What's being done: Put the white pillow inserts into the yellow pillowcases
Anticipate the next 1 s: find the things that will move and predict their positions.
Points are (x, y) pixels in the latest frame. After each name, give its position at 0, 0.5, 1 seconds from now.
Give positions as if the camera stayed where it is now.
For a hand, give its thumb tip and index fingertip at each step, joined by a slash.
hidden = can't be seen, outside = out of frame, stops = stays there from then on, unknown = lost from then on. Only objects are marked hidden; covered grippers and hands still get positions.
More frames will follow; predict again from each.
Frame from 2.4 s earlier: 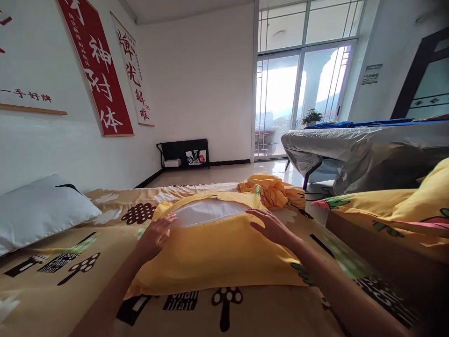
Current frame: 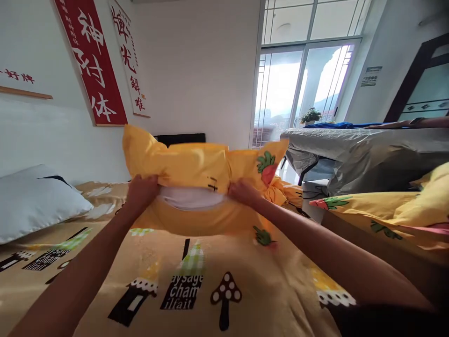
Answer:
yellow pillowcase with white pillow insert inside: (200, 187) (195, 202) (206, 206)
left hand: (149, 180)/(148, 182) (130, 148)/(129, 152) (162, 228)/(166, 225)

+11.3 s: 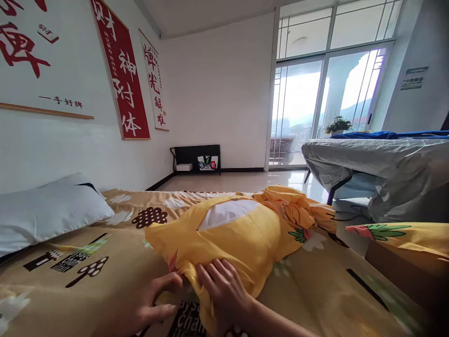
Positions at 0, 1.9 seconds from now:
yellow pillowcase with white pillow insert inside: (224, 242) (217, 153)
left hand: (168, 304)/(179, 281) (171, 142)/(173, 143)
right hand: (198, 288)/(191, 271) (269, 142)/(265, 142)

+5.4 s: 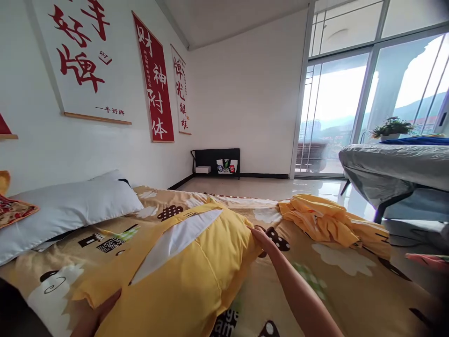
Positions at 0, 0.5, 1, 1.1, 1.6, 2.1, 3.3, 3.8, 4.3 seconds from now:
yellow pillowcase with white pillow insert inside: (182, 270) (246, 261) (256, 283) (256, 283) (262, 285) (267, 282) (266, 276) (245, 264) (245, 276)
left hand: (122, 282)/(127, 279) (173, 217)/(174, 215) unknown

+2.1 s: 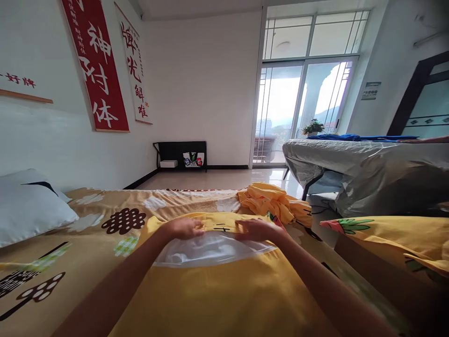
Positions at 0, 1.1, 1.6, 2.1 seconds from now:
yellow pillowcase with white pillow insert inside: (219, 279) (221, 270) (198, 266) (199, 277)
left hand: (205, 228)/(206, 222) (141, 260)/(142, 247) unknown
right hand: (230, 234)/(230, 222) (286, 243)/(281, 239) (279, 239)/(274, 241) (273, 255)/(271, 250)

